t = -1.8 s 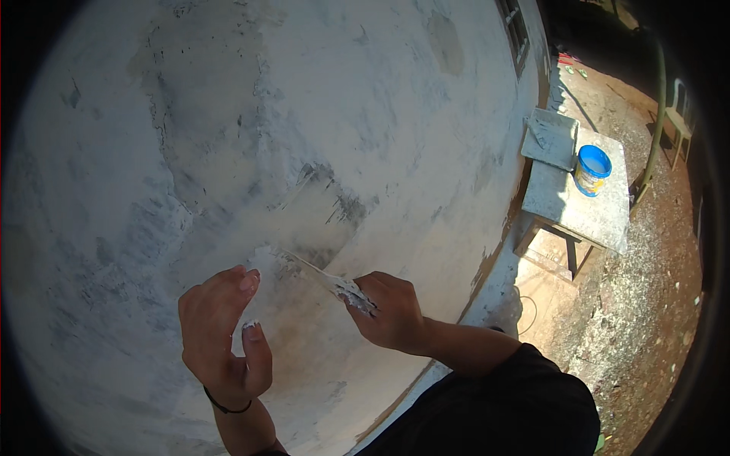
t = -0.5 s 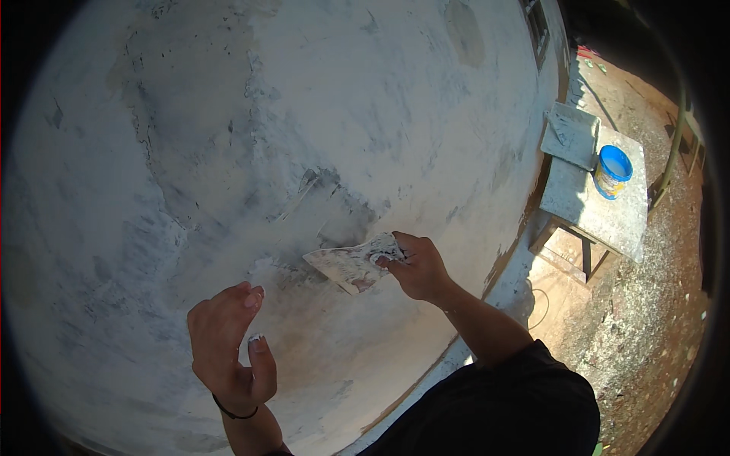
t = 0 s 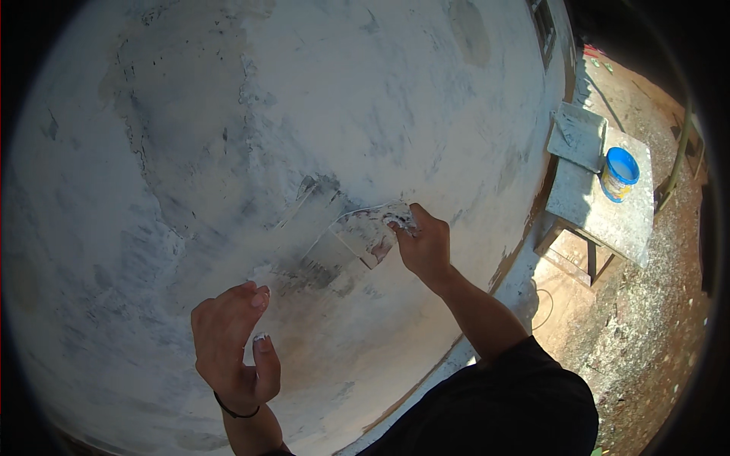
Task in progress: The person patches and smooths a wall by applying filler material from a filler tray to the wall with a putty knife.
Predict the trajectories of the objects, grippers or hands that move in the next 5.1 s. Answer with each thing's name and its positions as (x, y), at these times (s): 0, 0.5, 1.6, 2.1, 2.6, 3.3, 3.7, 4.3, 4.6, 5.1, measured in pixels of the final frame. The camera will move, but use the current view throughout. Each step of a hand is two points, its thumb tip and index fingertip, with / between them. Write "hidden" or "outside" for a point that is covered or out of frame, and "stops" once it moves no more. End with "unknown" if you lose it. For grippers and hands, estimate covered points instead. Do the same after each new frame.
wide red putty knife coated in white filler: (370, 231) (427, 206) (327, 280) (412, 185) (563, 146) (633, 164) (602, 139) (585, 156) (588, 155) (587, 162)
left hand: (256, 336)/(261, 297) (247, 347)/(249, 312) (270, 409)/(259, 381) (427, 284)/(427, 230) (535, 131)/(540, 114) (590, 123)/(596, 118) (582, 132)/(584, 128) (574, 174)/(577, 171) unknown
right hand: (387, 225)/(402, 223) (438, 220)/(444, 215) (345, 282)/(354, 276) (429, 187)/(441, 186) (574, 147)/(571, 144) (640, 163)/(639, 167) (608, 135)/(609, 138) (586, 151)/(588, 152) (590, 150)/(590, 150) (589, 157)/(587, 159)

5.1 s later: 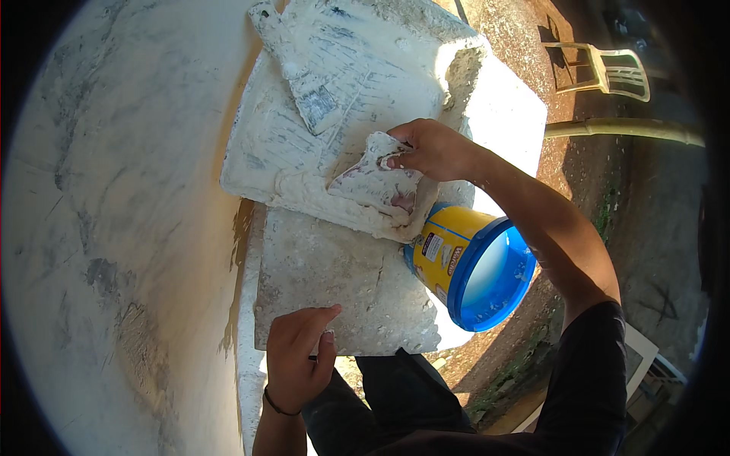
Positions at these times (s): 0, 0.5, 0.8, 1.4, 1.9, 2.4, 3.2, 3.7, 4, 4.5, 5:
wide red putty knife coated in white filler: (378, 177) (385, 177) (394, 165) (410, 172) (293, 442) outside hidden hidden hidden hidden hidden
right hand: (387, 165)/(380, 156) (398, 168)/(396, 160) (410, 150)/(406, 146) (437, 153)/(424, 147) (331, 452)/(301, 434) outside unknown

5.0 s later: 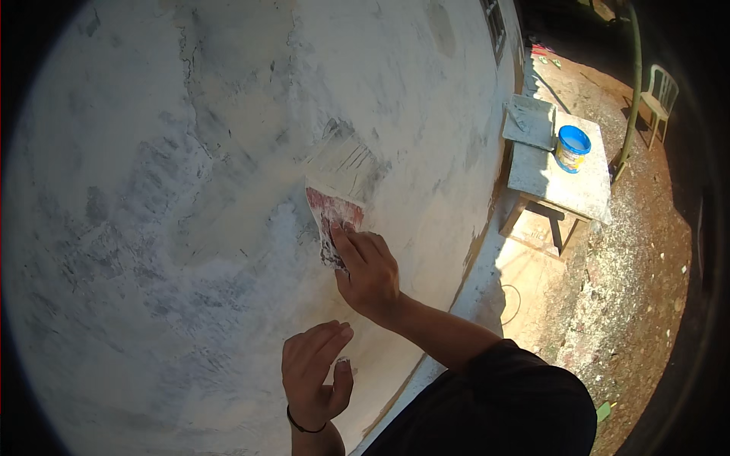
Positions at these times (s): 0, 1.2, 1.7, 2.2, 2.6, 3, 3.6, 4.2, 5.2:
wide red putty knife coated in white filler: (332, 220) (322, 243) (343, 188) (335, 213) (399, 168) (304, 245) (328, 217) (399, 203) (384, 178)
left hand: (340, 360)/(346, 332) (349, 345)/(365, 319) (306, 372)/(302, 349) (288, 408)/(281, 381) (295, 398)/(290, 372) (297, 414)/(287, 388) (298, 401)/(294, 381) (308, 390)/(306, 366) (305, 388)/(303, 362)
right hand: (344, 260)/(335, 224) (342, 270)/(329, 239) (345, 234)/(341, 198) (359, 218)/(357, 210) (407, 182)/(408, 173) (318, 283)/(312, 252) (329, 260)/(328, 228) (402, 218)/(407, 218) (385, 207)/(387, 187)

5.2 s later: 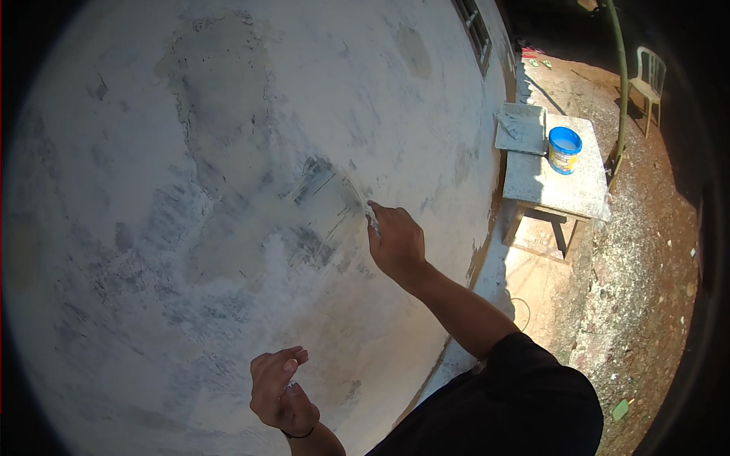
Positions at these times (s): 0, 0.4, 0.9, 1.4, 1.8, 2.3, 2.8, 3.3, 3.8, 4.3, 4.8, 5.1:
wide red putty knife coated in white filler: (364, 203) (318, 273) (302, 237) (359, 215) (289, 269) (362, 210) (289, 318) (359, 207) (312, 247) (286, 368) (367, 229) (297, 212)
left hand: (292, 381)/(288, 356) (292, 386)/(287, 363) (286, 370)/(277, 335) (283, 370)/(276, 337) (282, 377)/(275, 343) (289, 368)/(285, 332) (291, 381)/(286, 345) (302, 350)/(300, 314) (302, 365)/(295, 329) outside outside outside
right hand: (368, 229)/(367, 211) (332, 286)/(327, 267) (305, 270)/(300, 247) (364, 234)/(368, 222) (296, 300)/(290, 277) (362, 236)/(362, 210) (310, 336)/(297, 314) (378, 201)/(372, 197) (318, 280)/(312, 262) (296, 377)/(301, 370) (369, 242)/(378, 241) (302, 242)/(306, 234)

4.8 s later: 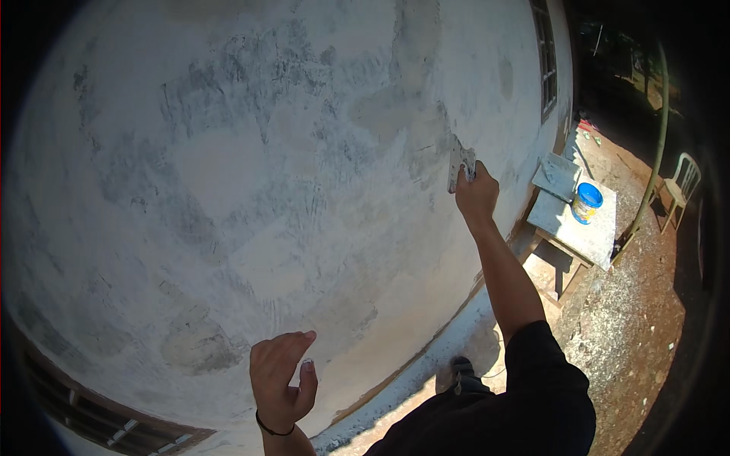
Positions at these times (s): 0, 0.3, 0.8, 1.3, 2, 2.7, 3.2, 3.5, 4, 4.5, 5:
wide red putty knife coated in white filler: (460, 161) (416, 131) (455, 143) (396, 181) (398, 178) (396, 180) (447, 155) (406, 198) (390, 167) (524, 255) (564, 228)
left hand: (306, 364)/(310, 336) (327, 333)/(336, 304) (369, 279)/(383, 252) (385, 259)/(398, 237) (405, 235)/(416, 216) (431, 193)/(437, 172) (395, 229)/(409, 203) (346, 279)/(357, 255) (319, 314)/(330, 294) (410, 273)/(418, 259) (525, 220)/(536, 209)
right hand: (459, 169)/(462, 173) (409, 153)/(415, 148) (455, 154)/(459, 157) (402, 196)/(406, 181) (406, 193)/(409, 179) (399, 204)/(403, 185) (439, 176)/(446, 161) (408, 206)/(412, 195) (392, 180)/(394, 177) (531, 256)/(528, 256) (574, 230)/(570, 228)

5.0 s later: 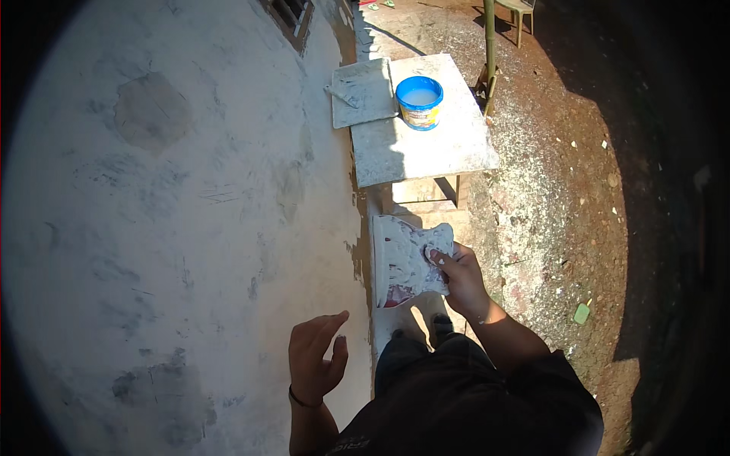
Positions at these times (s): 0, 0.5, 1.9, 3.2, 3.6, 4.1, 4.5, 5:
wide red putty knife coated in white filler: (411, 260) (438, 156) (378, 104) stops
left hand: (337, 337)/(342, 315) (333, 195)/(339, 179) (378, 106)/(383, 100) (370, 120)/(373, 115) (367, 124)/(369, 117) (365, 130)/(366, 120) (363, 139)/(365, 130) (358, 144)/(360, 135)
right hand: (431, 252)/(421, 250) (453, 155)/(449, 153) (379, 94)/(383, 95) (372, 102)/(376, 105) (372, 98)/(375, 101) (375, 102)/(374, 102) (375, 100)/(377, 99) (377, 100)/(379, 99)

